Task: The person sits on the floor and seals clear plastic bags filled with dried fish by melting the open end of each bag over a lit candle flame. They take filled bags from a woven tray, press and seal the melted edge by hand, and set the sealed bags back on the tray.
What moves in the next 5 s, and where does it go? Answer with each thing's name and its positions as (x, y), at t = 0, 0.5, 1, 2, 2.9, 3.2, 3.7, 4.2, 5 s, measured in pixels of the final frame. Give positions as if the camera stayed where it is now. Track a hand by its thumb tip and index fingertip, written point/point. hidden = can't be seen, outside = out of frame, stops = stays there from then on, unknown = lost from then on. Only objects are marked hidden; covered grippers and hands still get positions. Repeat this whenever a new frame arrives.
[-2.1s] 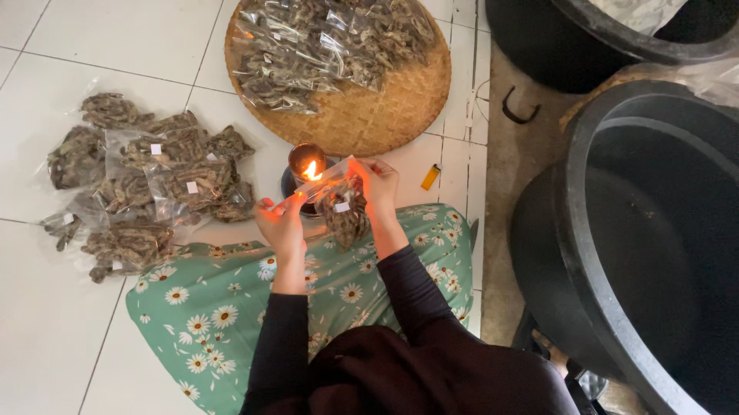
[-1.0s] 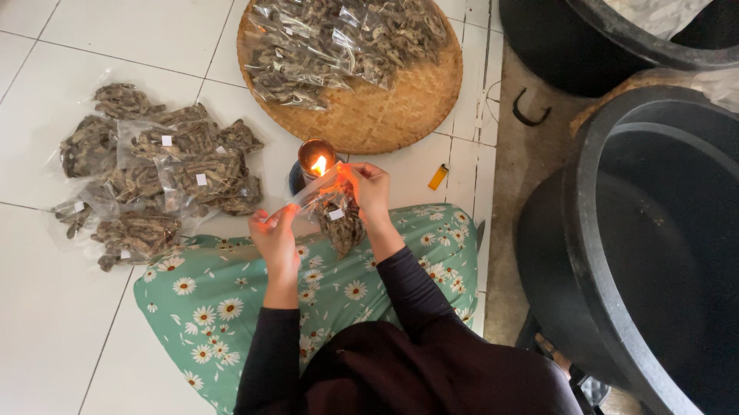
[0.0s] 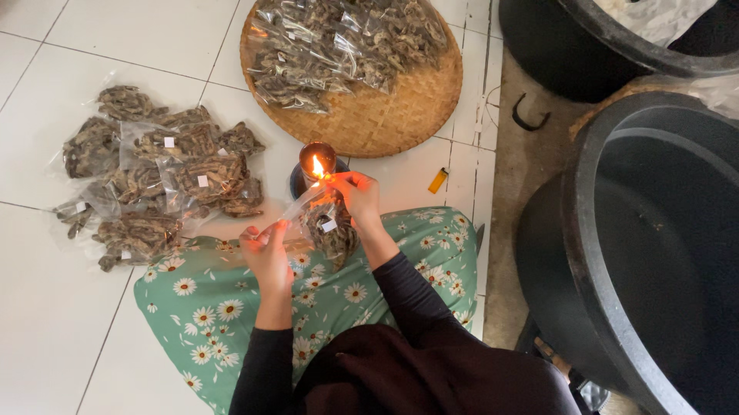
clear plastic bag of dried fish: (327, 227) (327, 227) (335, 218) (349, 209) (363, 205) (357, 205) (346, 209) (338, 217) (340, 245)
left hand: (280, 224)/(257, 229) (280, 225)/(258, 230) (289, 210)/(267, 213) (305, 193)/(283, 195) (325, 184)/(300, 187) (318, 189)/(295, 193) (305, 198)/(281, 202) (290, 211)/(270, 217) (296, 239)/(279, 220)
right hand: (332, 178)/(331, 182) (332, 177)/(330, 181) (344, 167)/(342, 170) (364, 158)/(363, 162) (383, 155)/(383, 158) (376, 154)/(376, 158) (360, 157)/(359, 161) (342, 166)/(342, 168) (369, 204)/(367, 205)

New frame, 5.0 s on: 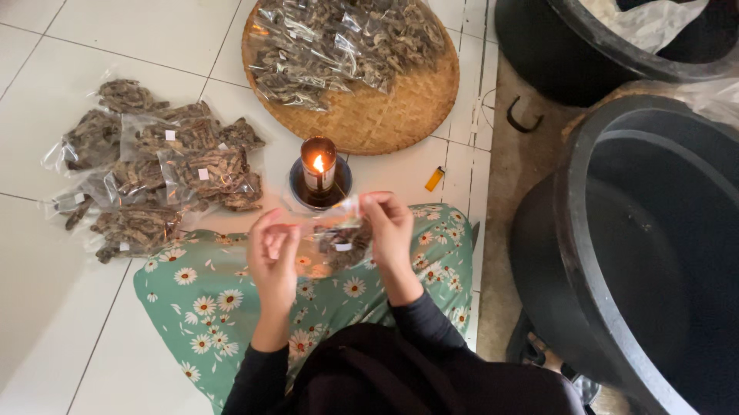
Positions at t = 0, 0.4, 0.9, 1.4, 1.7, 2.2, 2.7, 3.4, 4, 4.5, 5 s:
clear plastic bag of dried fish: (338, 240) (383, 242) (392, 245) (397, 246) (400, 248) (389, 261) (379, 255) (339, 274) (299, 297) (157, 218) (143, 170)
left hand: (295, 233)/(279, 214) (355, 244)/(339, 205) (376, 234)/(374, 215) (382, 237)/(365, 198) (385, 239)/(381, 226) (393, 232)/(392, 227) (343, 228)/(272, 181) (319, 294)/(239, 231) (300, 266)/(294, 257) (103, 231)/(114, 213) (87, 198)/(106, 186)
right hand: (368, 200)/(365, 200) (428, 205)/(429, 205) (431, 217)/(433, 216) (426, 223)/(430, 223) (418, 227)/(422, 227) (393, 238)/(399, 233) (402, 229)/(405, 228) (375, 241)/(375, 238) (314, 248)/(317, 245) (385, 183)/(379, 178) (409, 181)/(405, 179)

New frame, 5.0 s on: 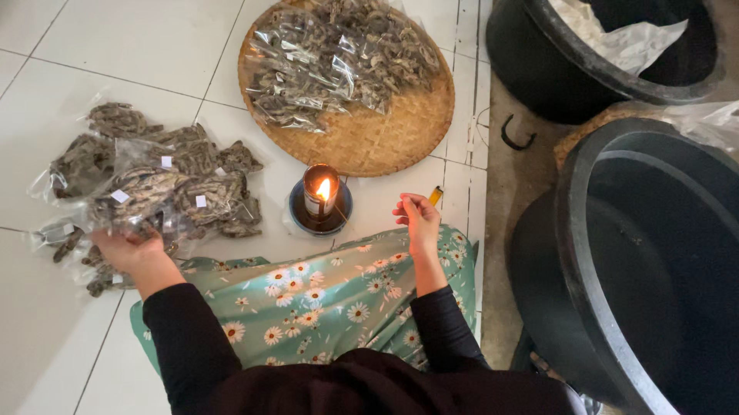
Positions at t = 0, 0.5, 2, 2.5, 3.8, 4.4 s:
round woven bamboo tray: (346, 85) (346, 86) (381, 88) (374, 89) stops
clear plastic bag of dried fish: hidden hidden hidden hidden (419, 216) (409, 269)
left hand: (76, 225)/(95, 210) (86, 226)/(72, 225) (104, 217)/(82, 223) (123, 214)/(93, 215) (404, 268)/(374, 192) (396, 278)/(390, 248)
right hand: (407, 199)/(402, 197) (408, 171)/(411, 156) (361, 177)/(380, 170) (387, 184)/(393, 177) (440, 194)/(442, 196) (410, 306)/(424, 262)

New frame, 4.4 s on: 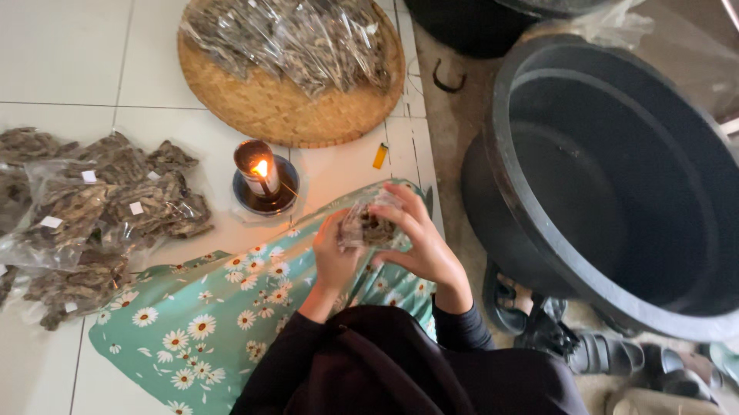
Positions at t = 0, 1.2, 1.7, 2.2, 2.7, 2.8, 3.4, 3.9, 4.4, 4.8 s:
clear plastic bag of dried fish: (369, 226) (372, 196) (365, 205) (363, 203) (361, 202) (366, 204) (389, 233) (377, 206) (378, 198) (370, 197)
left hand: (364, 240)/(350, 212) (344, 188)/(358, 174) (344, 193)/(356, 187) (347, 202)/(356, 193) (353, 202)/(361, 197) (356, 201)/(368, 197) (375, 211)/(384, 203) (363, 195)/(370, 187) (353, 183)/(374, 176) (363, 194)/(361, 175)
right hand: (376, 258)/(378, 213) (400, 234)/(415, 214) (408, 226)/(414, 227) (395, 236)/(391, 215) (396, 243)/(379, 233) (393, 240)/(382, 229) (419, 245)/(425, 197) (412, 252)/(412, 243) (416, 246)/(403, 231) (413, 243)/(401, 228)

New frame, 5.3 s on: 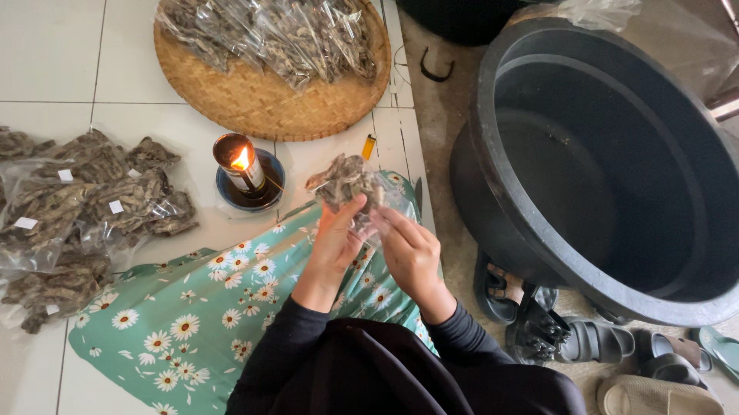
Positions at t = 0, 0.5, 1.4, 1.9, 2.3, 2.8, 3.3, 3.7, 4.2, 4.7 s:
clear plastic bag of dried fish: (351, 194) (359, 205) (387, 206) (394, 206) (387, 209) (392, 216) (390, 217) (395, 194) stops
left hand: (360, 200)/(348, 175) (337, 187)/(352, 181) (393, 230)/(351, 171) (384, 182)/(380, 185) (369, 172)/(364, 162) (379, 206)/(383, 184) (365, 205)/(371, 203) (391, 185)/(398, 172) (390, 169)/(397, 171) (392, 177)/(392, 176)
right hand: (384, 231)/(375, 215) (403, 227)/(428, 199) (419, 195)/(418, 197) (427, 182)/(424, 185) (422, 182)/(426, 176) (419, 208)/(422, 192) (421, 201)/(418, 199) (417, 177)/(419, 173) (408, 177)/(405, 167) (408, 176)/(408, 175)

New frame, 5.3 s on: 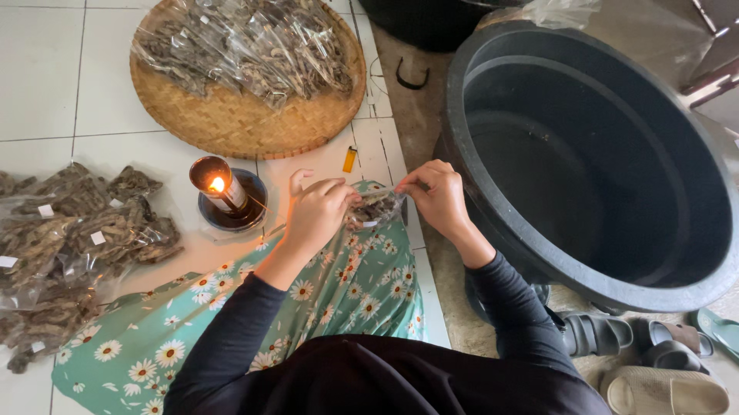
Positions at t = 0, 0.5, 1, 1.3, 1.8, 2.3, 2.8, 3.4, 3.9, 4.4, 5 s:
clear plastic bag of dried fish: (375, 210) (386, 209) (383, 208) (379, 208) (368, 214) (325, 243) (298, 256) (298, 258) (282, 254) (276, 249) (276, 247)
left hand: (353, 195)/(353, 197) (377, 189)/(380, 193) (368, 200)/(373, 196) (359, 202)/(362, 200) (345, 212)/(343, 210) (320, 227)/(311, 216) (285, 245)/(282, 244) (277, 241)/(276, 238) (244, 220)/(246, 220) (243, 215)/(242, 218) (242, 211)/(242, 214)
right hand: (402, 188)/(403, 186) (398, 192)/(398, 189) (405, 193)/(398, 194) (410, 190)/(403, 191) (395, 188)/(395, 192) (333, 203)/(333, 207) (304, 224)/(303, 219) (297, 219)/(295, 222) (271, 206)/(267, 208) (268, 204)/(264, 206) (271, 200)/(268, 202)

